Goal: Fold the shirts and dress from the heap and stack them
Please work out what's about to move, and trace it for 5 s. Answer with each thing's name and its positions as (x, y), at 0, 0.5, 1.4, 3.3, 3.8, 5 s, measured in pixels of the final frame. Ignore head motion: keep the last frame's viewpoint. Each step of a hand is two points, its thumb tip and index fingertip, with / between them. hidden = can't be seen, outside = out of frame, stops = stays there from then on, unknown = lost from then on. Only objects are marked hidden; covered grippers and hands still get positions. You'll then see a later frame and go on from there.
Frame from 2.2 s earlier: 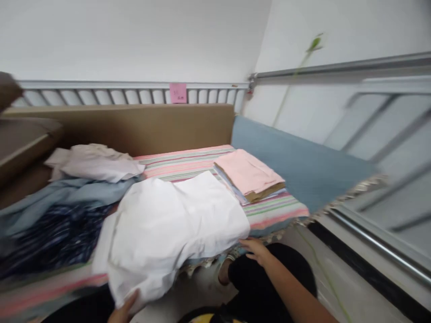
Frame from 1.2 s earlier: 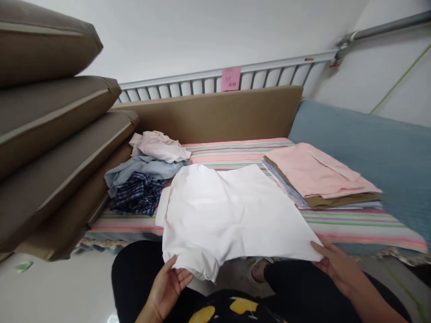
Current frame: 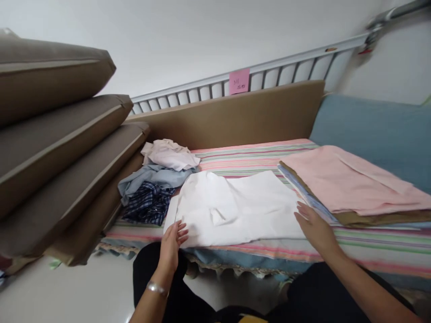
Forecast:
white collared shirt: (232, 210) (233, 210) (234, 209) (238, 216) (237, 210) (239, 221)
left hand: (176, 224)/(180, 223) (175, 238)/(173, 241) (205, 227)/(202, 215) (196, 181)/(195, 177) (192, 189)/(192, 189) (206, 202)/(202, 193)
right hand: (294, 212)/(292, 203) (286, 228)/(284, 214) (282, 224)/(284, 211) (261, 176)/(256, 173) (275, 180)/(274, 182) (261, 198)/(259, 190)

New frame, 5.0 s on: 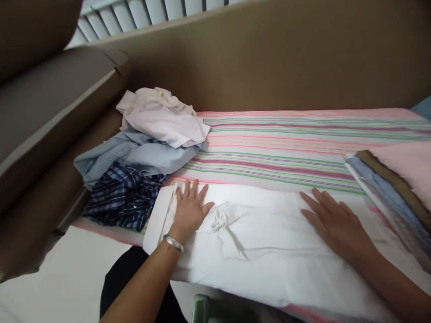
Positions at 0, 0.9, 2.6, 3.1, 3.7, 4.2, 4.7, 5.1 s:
white collared shirt: (263, 244) (246, 235) (227, 279) (193, 241) (193, 232) (197, 233) (224, 245) (239, 256)
left hand: (211, 203)/(207, 186) (275, 233)/(266, 206) (204, 230)/(232, 217) (134, 257)/(147, 232) (149, 259)/(149, 246) (155, 248)/(153, 240) (177, 253)/(174, 242) (173, 282)/(170, 268)
right hand: (306, 211)/(302, 194) outside/(420, 241) (282, 237)/(280, 209) (160, 212)/(168, 197) (254, 223)/(255, 214) (223, 203)/(223, 200) (272, 224)/(270, 214) (312, 216)/(301, 200)

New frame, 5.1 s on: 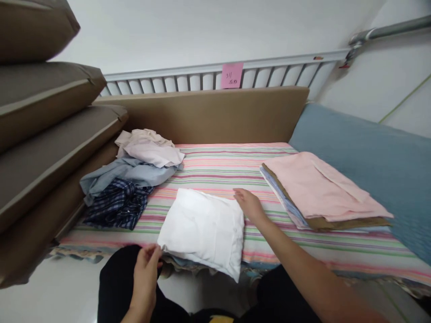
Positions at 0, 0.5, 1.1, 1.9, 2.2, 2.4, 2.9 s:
white collared shirt: (203, 229) (203, 232) (201, 233) (200, 230) (204, 162) (215, 153) (221, 218)
left hand: (162, 245)/(158, 245) (182, 248)/(178, 257) (170, 246)/(169, 253) (175, 249)/(173, 257) (175, 168)/(171, 164) (177, 173)/(179, 172) (181, 225)/(178, 220)
right hand: (235, 195)/(231, 189) (201, 198)/(201, 197) (191, 199)/(193, 189) (203, 191)/(206, 190) (233, 143)/(233, 139) (253, 152)/(248, 148) (260, 220)/(255, 215)

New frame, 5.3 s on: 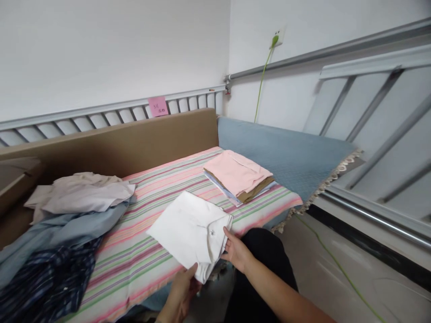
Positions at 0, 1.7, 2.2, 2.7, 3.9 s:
white collared shirt: (192, 231) (234, 142) (233, 164) (240, 161) (251, 164)
right hand: (223, 227)/(217, 231) (253, 138)/(253, 134) (249, 168)/(252, 164) (251, 173)/(252, 170) (255, 178)/(255, 176)

